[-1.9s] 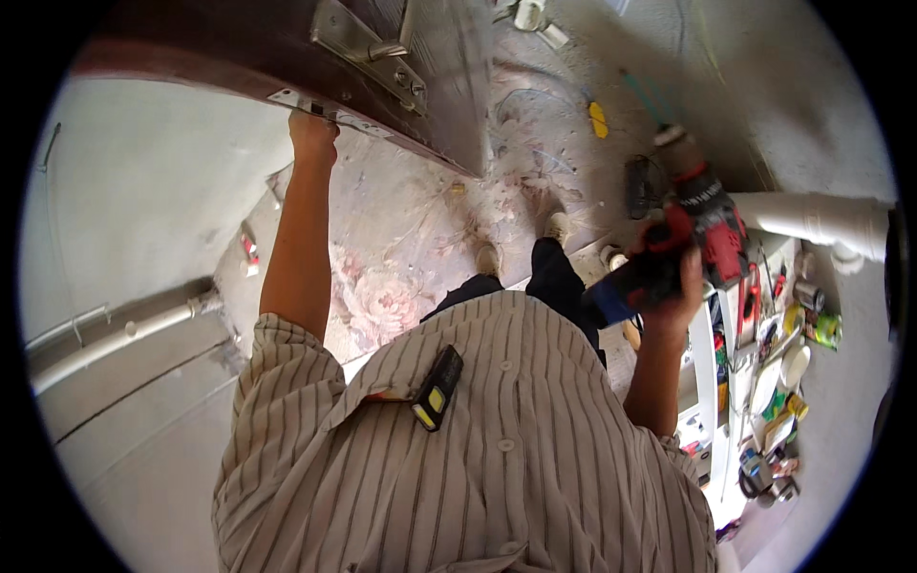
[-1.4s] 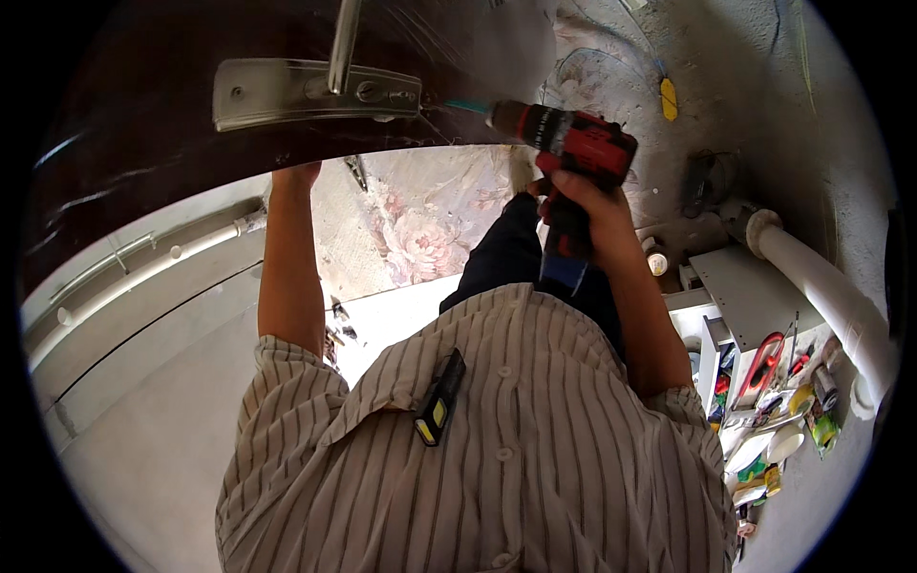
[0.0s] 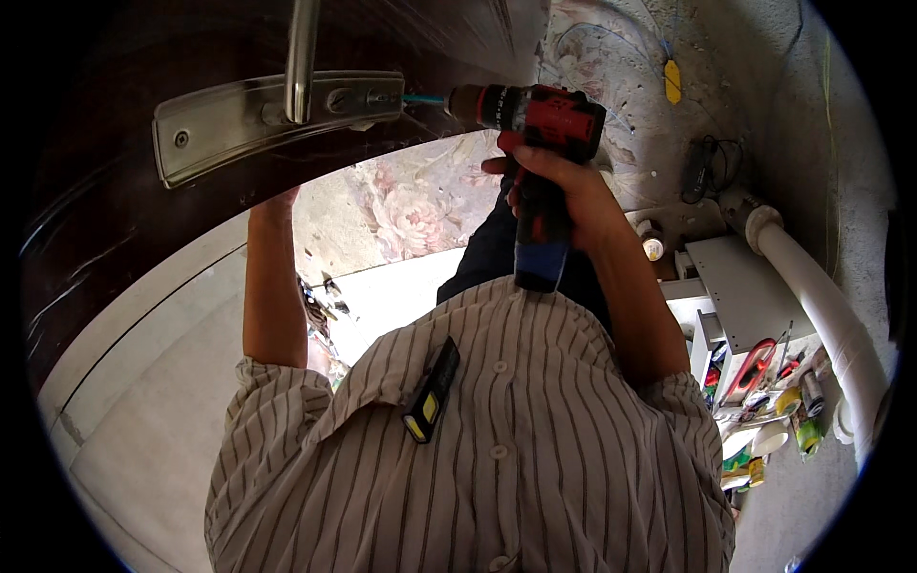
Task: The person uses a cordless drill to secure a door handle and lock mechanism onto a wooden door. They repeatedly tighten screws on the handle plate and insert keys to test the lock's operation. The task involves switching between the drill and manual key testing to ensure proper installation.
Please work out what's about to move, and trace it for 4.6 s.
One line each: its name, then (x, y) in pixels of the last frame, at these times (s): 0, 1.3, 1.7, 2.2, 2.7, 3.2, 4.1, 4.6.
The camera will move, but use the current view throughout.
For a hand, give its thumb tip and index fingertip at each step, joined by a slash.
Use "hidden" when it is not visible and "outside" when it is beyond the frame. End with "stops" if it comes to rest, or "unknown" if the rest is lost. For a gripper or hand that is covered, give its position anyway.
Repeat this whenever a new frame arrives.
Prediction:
red and black cordless drill: (549, 140) (556, 142) (556, 140) (615, 156) (525, 126) (532, 57) (526, 172) (530, 115)
dark wooden door with metal handle: (272, 107) (267, 98) (276, 91) (265, 81) (280, 59) (281, 60) (285, 63) (274, 72)
left hand: (247, 146)/(273, 123) (254, 136)/(270, 116) (271, 122)/(284, 106) (285, 104)/(293, 93) (302, 92)/(308, 83) (305, 89)/(310, 81) (299, 92)/(305, 83) (296, 98)/(302, 89)
right hand: (524, 151)/(507, 147) (525, 156)/(513, 151) (527, 155)/(513, 150) (579, 212)/(532, 159) (460, 208)/(432, 145) (438, 171)/(440, 109) (450, 263)/(434, 228) (431, 255)/(429, 181)

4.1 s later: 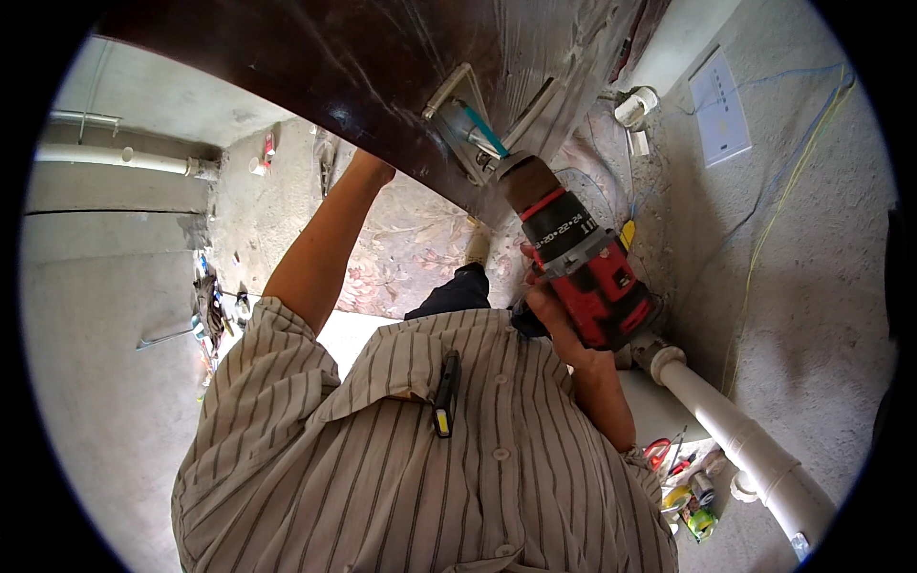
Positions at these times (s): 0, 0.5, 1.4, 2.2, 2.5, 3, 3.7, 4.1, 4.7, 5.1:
red and black cordless drill: (579, 261) (621, 233) (612, 243) (667, 273) (629, 349) (626, 497) (633, 488) stops
dark wooden door with metal handle: (408, 86) (398, 86) (397, 83) (400, 73) (453, 63) (476, 61) (392, 37) (382, 29) (419, 22) (450, 8)
left hand: (403, 116)/(409, 112) (398, 118)/(405, 115) (406, 122)/(408, 121) (384, 133)/(394, 117) (349, 117)/(357, 101) (340, 103)/(347, 94) (353, 100)/(356, 93) (379, 124)/(388, 111) (391, 132)/(399, 126) (411, 127)/(414, 134)
right hand: (530, 294)/(530, 270) (586, 272)/(574, 241) (582, 272)/(565, 242) (648, 287)/(623, 251) (609, 356)/(624, 349) (634, 510)/(637, 496) (633, 488)/(643, 492) (657, 490)/(664, 490) (470, 167)/(500, 154) (482, 172)/(504, 152)

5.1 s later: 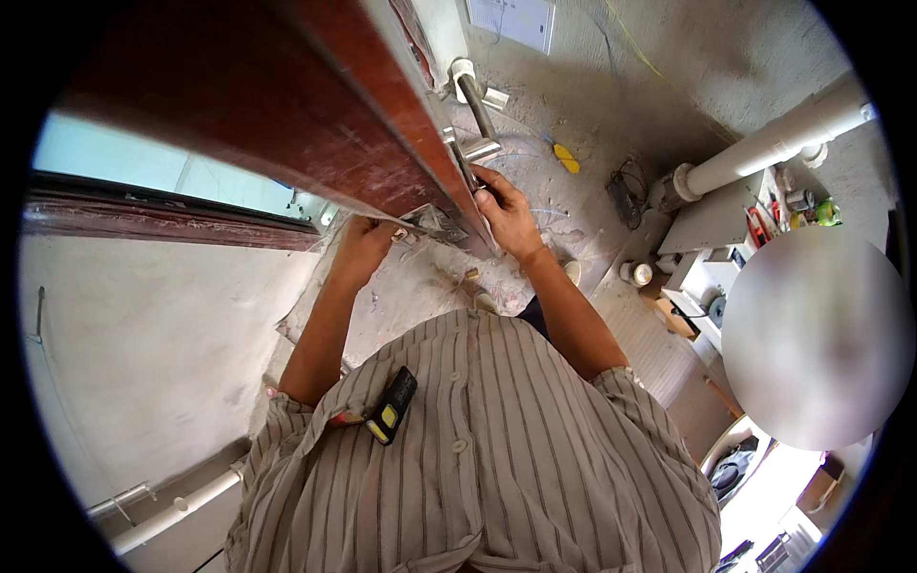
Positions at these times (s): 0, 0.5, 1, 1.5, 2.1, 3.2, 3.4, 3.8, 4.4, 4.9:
dark wooden door with metal handle: (330, 115) (484, 75) (503, 85) (519, 69) (526, 71) (562, 70) stops
bunch of keys with blue tag: (405, 233) (395, 202) (406, 222) (419, 205) (418, 232) (437, 231) (421, 203) (418, 200) (413, 180) (434, 209)
left hand: (395, 223)/(402, 227) (407, 203)/(415, 212) (406, 203)/(418, 214) (423, 210)/(421, 205) (424, 199)/(431, 211) (427, 198)/(438, 213) (428, 207)/(422, 198) (430, 201)/(434, 202) (446, 212)/(439, 197) (438, 210)/(437, 199)
right hand: (480, 190)/(470, 169) (507, 145)/(494, 140) (534, 145)/(513, 143) (550, 143)/(531, 141) (550, 141)/(538, 140) (560, 169)/(556, 150) (567, 165)/(558, 148) (579, 143)/(567, 133) (558, 166)/(552, 146) (561, 164)/(555, 151)

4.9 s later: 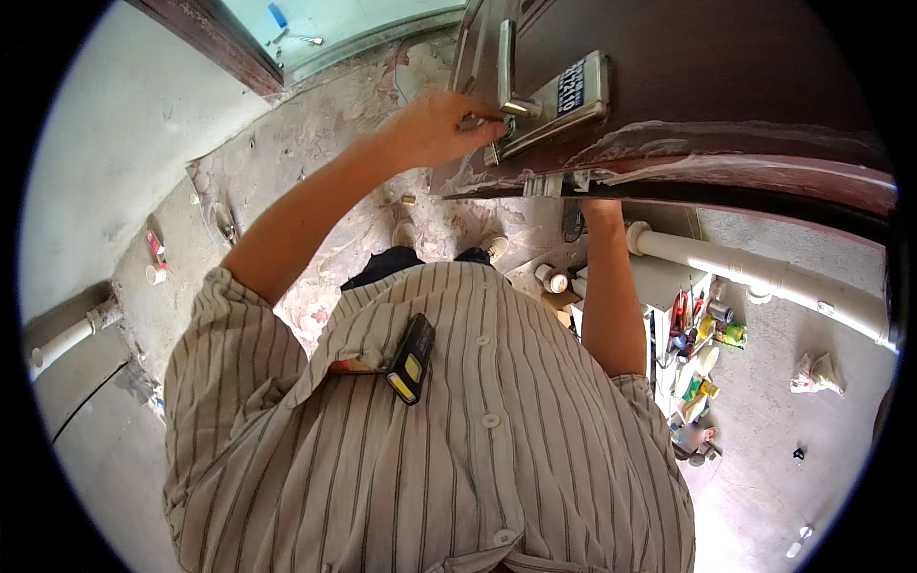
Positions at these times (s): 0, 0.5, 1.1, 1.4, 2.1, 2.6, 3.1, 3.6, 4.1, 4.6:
red and black cordless drill: (678, 344) (678, 344) (678, 344) (678, 344) (681, 343) (679, 347) (651, 330) (689, 258) (528, 171) (513, 159)
dark wooden door with metal handle: (638, 100) (599, 22) (396, 29) (404, 32) (401, 41) (346, 37) (340, 23) (323, 46) (321, 73) (326, 75)
bunch of keys with blue tag: (487, 129) (405, 134) hidden hidden hidden hidden hidden hidden hidden hidden
left hand: (495, 133)/(489, 120) (460, 184)/(416, 124) (429, 110)/(331, 110) (425, 102)/(336, 124) (317, 105)/(252, 140) (367, 95)/(285, 129) (377, 73)/(294, 93) (381, 76)/(295, 88) (359, 81)/(309, 84) (362, 86)/(308, 94)
right hand: (583, 161)/(583, 147) (547, 116)/(519, 101) (583, 272)/(578, 262) (616, 333)/(609, 333) (664, 343)/(653, 340) (677, 338)/(671, 339) (650, 348)/(625, 334) (679, 286)/(654, 230) (490, 203)/(479, 191) (486, 181)/(466, 167)

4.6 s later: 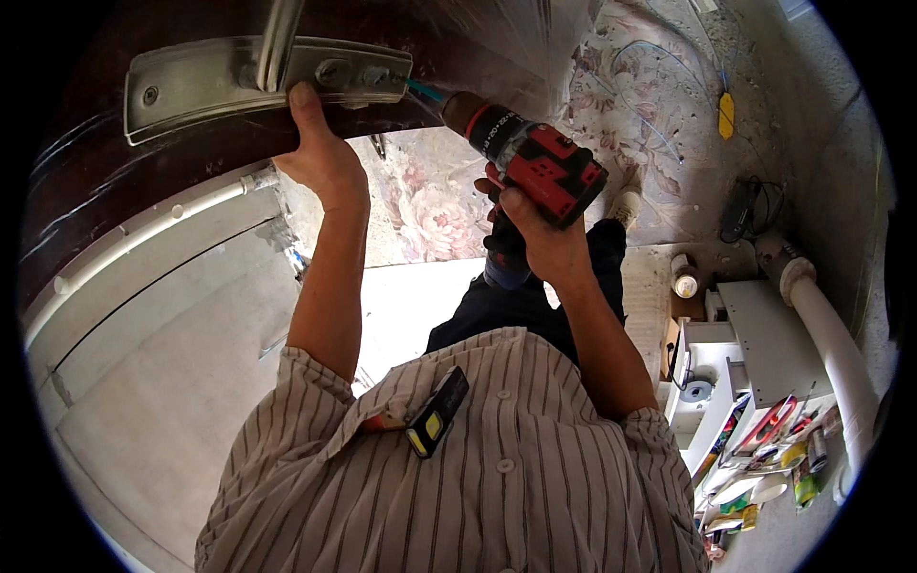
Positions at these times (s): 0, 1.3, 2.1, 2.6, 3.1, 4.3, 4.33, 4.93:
red and black cordless drill: (537, 169) (557, 175) (566, 170) (575, 175) (644, 335) (425, 381) (434, 374) (395, 381)
dark wooden door with metal handle: (279, 79) (284, 91) (283, 95) (284, 95) (254, 81) (283, 26) stops
left hand: (303, 87)/(289, 89) (313, 91)/(299, 93) (323, 93)/(290, 92) (328, 93)/(299, 95) (360, 94)/(322, 99) (371, 96)/(328, 105) (369, 96)/(330, 104) (379, 97)/(327, 102)
right hand: (507, 192)/(506, 157) (528, 193)/(525, 163) (529, 202)/(527, 176) (531, 206)/(532, 179) (657, 312)/(581, 227) (494, 327)/(470, 218) (494, 322)/(472, 215) (447, 332)/(444, 255)

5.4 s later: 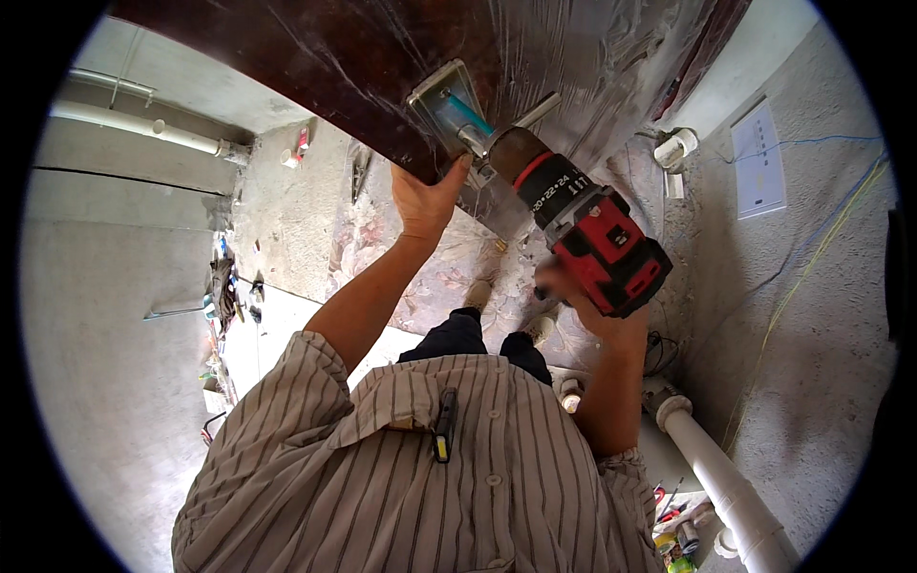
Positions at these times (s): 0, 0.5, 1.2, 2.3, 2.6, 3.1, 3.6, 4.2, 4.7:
red and black cordless drill: (587, 236) (564, 243) (575, 319) (335, 316) (333, 324) (338, 279) (343, 297) (347, 322) (376, 357)
dark wooden door with metal handle: (451, 79) (450, 81) (519, 105) (541, 92) (542, 82) (541, 88) (550, 95) (523, 87) (510, 54)
left hand: (467, 161)/(424, 141) (467, 162)/(430, 142) (446, 214)/(398, 185) (341, 307)/(343, 319) (342, 328)/(342, 327) (343, 275)/(345, 290) (346, 295)/(351, 306) (352, 319)/(356, 331) (377, 338)/(382, 347)
right hand: (532, 284)/(552, 252) (507, 294)/(531, 254) (541, 360)/(550, 320) (518, 181)/(523, 175) (521, 188)/(521, 188) (532, 175)/(517, 181) (534, 185)/(526, 188) (509, 177)/(508, 167) (506, 169)/(507, 182)

